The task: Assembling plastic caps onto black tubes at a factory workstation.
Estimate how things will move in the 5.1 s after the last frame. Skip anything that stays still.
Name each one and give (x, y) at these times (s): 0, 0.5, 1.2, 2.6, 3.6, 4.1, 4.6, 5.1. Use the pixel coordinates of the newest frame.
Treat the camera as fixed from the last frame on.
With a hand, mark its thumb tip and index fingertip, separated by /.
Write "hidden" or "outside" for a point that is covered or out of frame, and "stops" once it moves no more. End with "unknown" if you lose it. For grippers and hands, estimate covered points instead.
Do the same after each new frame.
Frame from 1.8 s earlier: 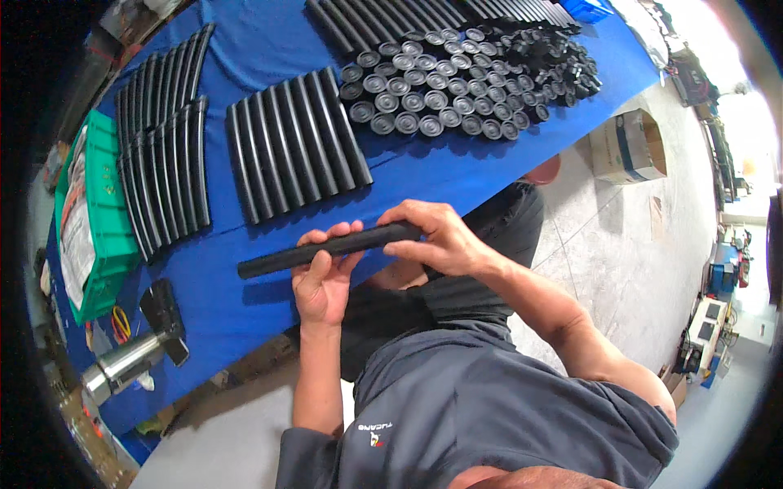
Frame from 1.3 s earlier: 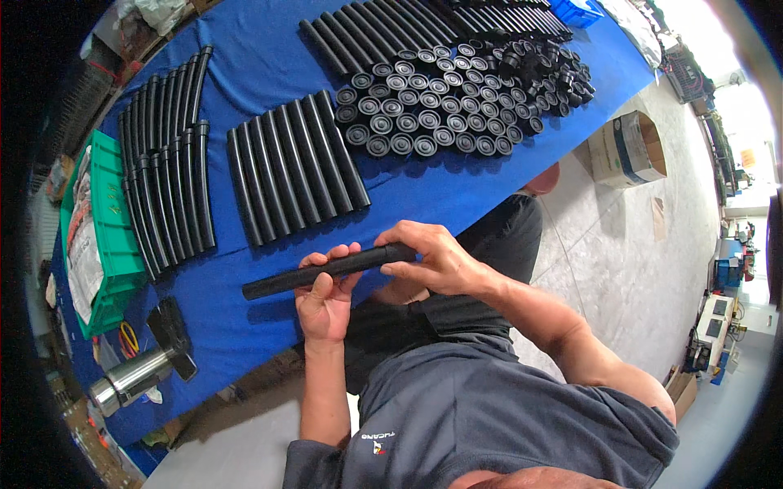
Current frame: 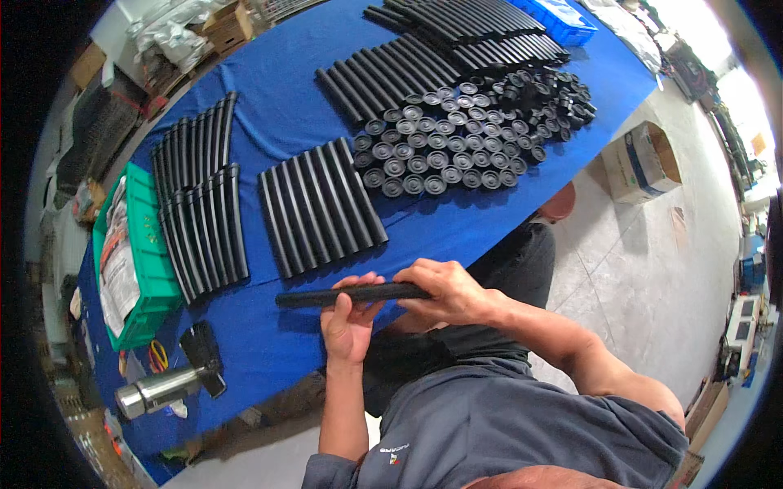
left hand: (343, 297)/(351, 277) (356, 310)/(347, 287) (341, 296)/(336, 276) (342, 296)/(332, 273) (337, 296)/(331, 279) stops

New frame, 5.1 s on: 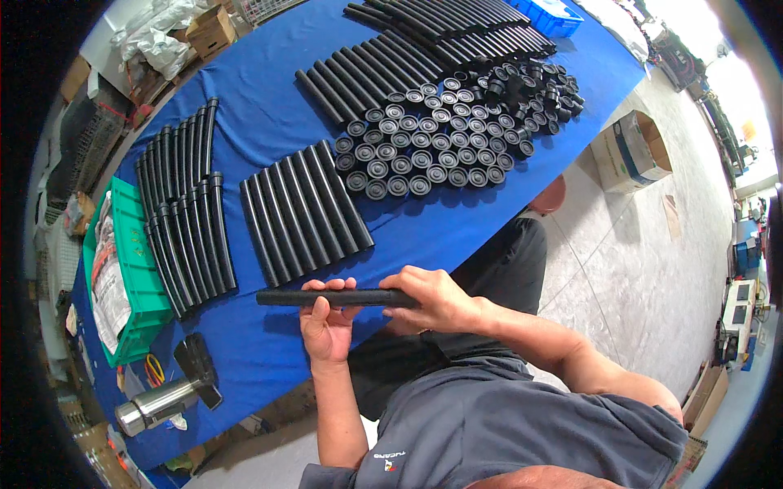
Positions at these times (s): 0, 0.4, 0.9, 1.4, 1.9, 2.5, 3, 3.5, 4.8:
black tube with end cap: (338, 298) (334, 298) (342, 295) (340, 291) (348, 287) stops
left hand: (319, 301)/(319, 283) (321, 303)/(318, 283) (332, 299)/(324, 281) stops
right hand: (388, 312)/(385, 280) (390, 311)/(382, 283) (392, 301)/(393, 278) (395, 299)/(391, 274) (402, 304)/(394, 272) (400, 297)/(394, 272) (398, 298)/(390, 269) (399, 302)/(390, 272) (397, 293)/(392, 266)

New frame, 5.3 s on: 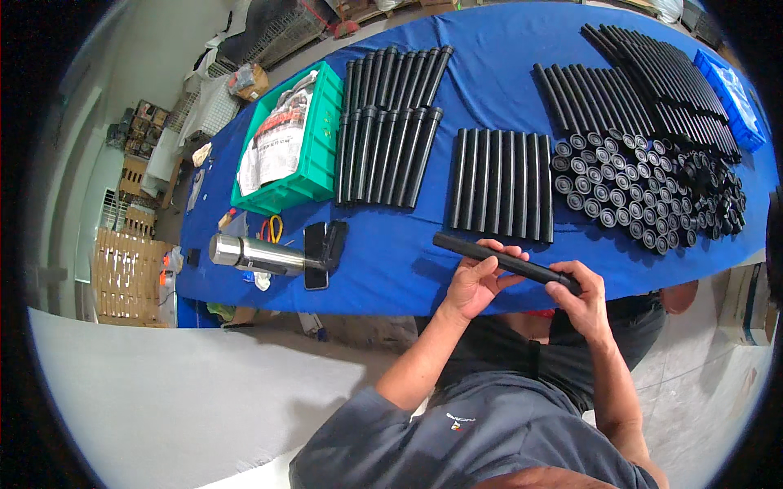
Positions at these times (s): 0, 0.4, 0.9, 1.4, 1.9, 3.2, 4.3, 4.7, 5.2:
black tube with end cap: (508, 262) (532, 278) (460, 127) (394, 69) stops
left hand: (491, 260)/(498, 244) (474, 279)/(475, 252) (451, 156)/(440, 135) (401, 69)/(385, 67) (391, 77)/(382, 73) (374, 155)/(350, 138) (381, 162)/(353, 137) stops
right hand: (551, 285)/(556, 270) (585, 273)/(581, 273) (565, 272)/(573, 258) (575, 277)/(580, 270) (576, 283)/(581, 274) (405, 222)/(409, 156) (406, 212)/(413, 150) (410, 209)/(415, 147) (415, 204)/(417, 144)

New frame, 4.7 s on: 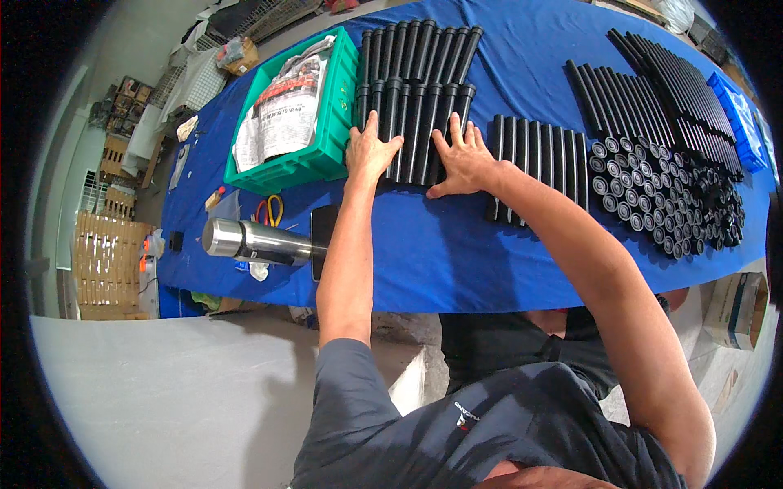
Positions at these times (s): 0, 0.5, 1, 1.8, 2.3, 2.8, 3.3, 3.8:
left hand: (402, 139)/(370, 110) (405, 137)/(373, 108) (405, 133)/(373, 104) (419, 181)/(425, 144) (451, 214)/(438, 203) (465, 238)/(447, 229) stops
right hand: (433, 193)/(441, 127) (439, 189)/(442, 124) (441, 179)/(443, 116) (431, 184)/(434, 123) (461, 91)/(477, 63) (464, 44)/(475, 46) (461, 46)/(470, 45) (457, 45)/(467, 43)

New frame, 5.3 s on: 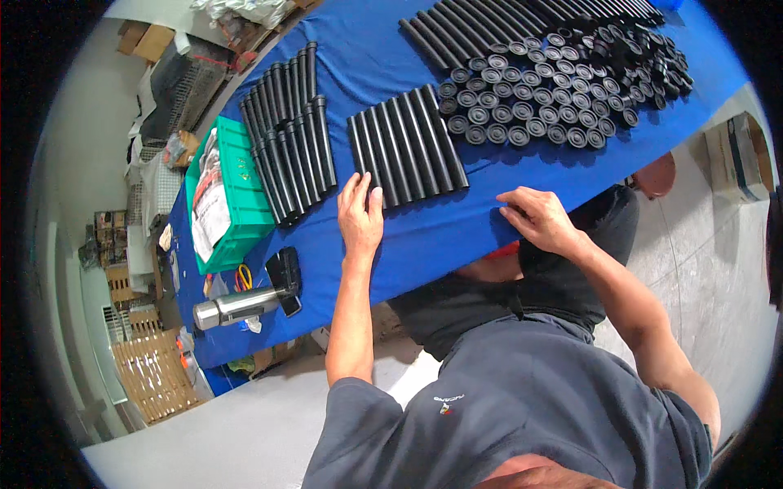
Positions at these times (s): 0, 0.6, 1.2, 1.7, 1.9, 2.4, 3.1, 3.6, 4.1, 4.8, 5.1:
plain black tube: (360, 163) (363, 199) (362, 213) stops
round black plastic cap: (458, 125) (458, 125) (458, 125) (458, 125) (458, 125) (458, 125) (458, 125) (458, 125) (463, 121) (501, 178) (503, 178)
left hand: (376, 189)/(366, 176) (376, 238)/(359, 229) (396, 345)/(412, 329) (409, 372)/(442, 345) (382, 384)/(423, 354) (328, 408)/(386, 376) (329, 240)/(346, 262) (346, 225)/(339, 214) (354, 221)/(349, 213) (360, 221)/(356, 213) (359, 221)/(356, 215)
right hand: (506, 210)/(504, 200) (510, 208)/(508, 197) (511, 206)/(509, 195) (509, 208)/(508, 196) (513, 210)/(511, 197) (511, 211)/(509, 199) (507, 209)/(507, 197) (506, 181)/(505, 160) (466, 133)/(471, 108) (501, 181)/(502, 148) (459, 112)/(441, 91)

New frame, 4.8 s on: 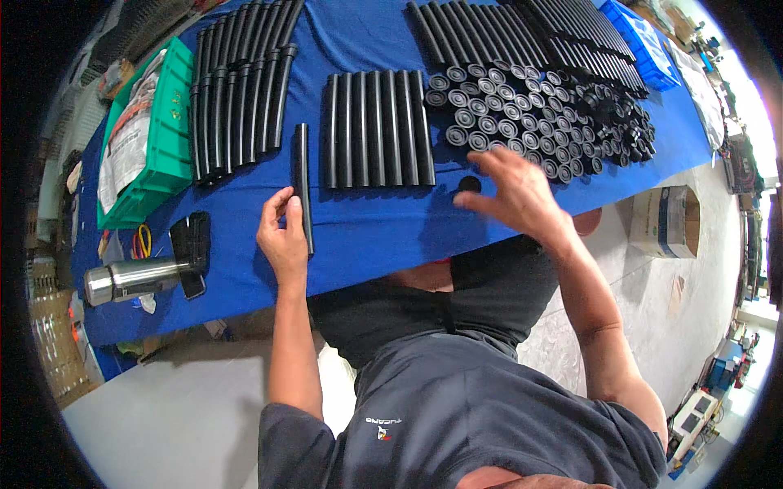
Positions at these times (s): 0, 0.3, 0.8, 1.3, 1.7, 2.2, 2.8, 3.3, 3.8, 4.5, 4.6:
plain black tube: (302, 187) (302, 187) (302, 187) (302, 187) (302, 187) (302, 187) (302, 187) (297, 190) (269, 176) (381, 266) (383, 261)
round black plastic cap: (434, 98) (432, 101) (496, 144) (501, 187) stops
round black plastic cap: (438, 82) (438, 82) (438, 82) (438, 82) (436, 83) (534, 143) (517, 176) stops
left hand: (292, 199)/(288, 189) (291, 199)/(288, 191) (285, 200)/(285, 192) (289, 201)/(288, 192) (287, 201)/(287, 192) (286, 202)/(285, 194) (286, 199)/(285, 190) (298, 204)/(286, 189) (278, 211)/(258, 187) (341, 287)/(340, 261) (337, 280)/(338, 256)
right hand: (467, 190)/(476, 158) (436, 111)/(426, 83) (498, 159)/(491, 128) (503, 177)/(506, 148) (438, 92)/(438, 66) (529, 157)/(536, 130) (516, 189)/(523, 161) (495, 251)/(496, 221) (412, 313)/(402, 289) (394, 288)/(369, 262) (389, 283)/(369, 255)

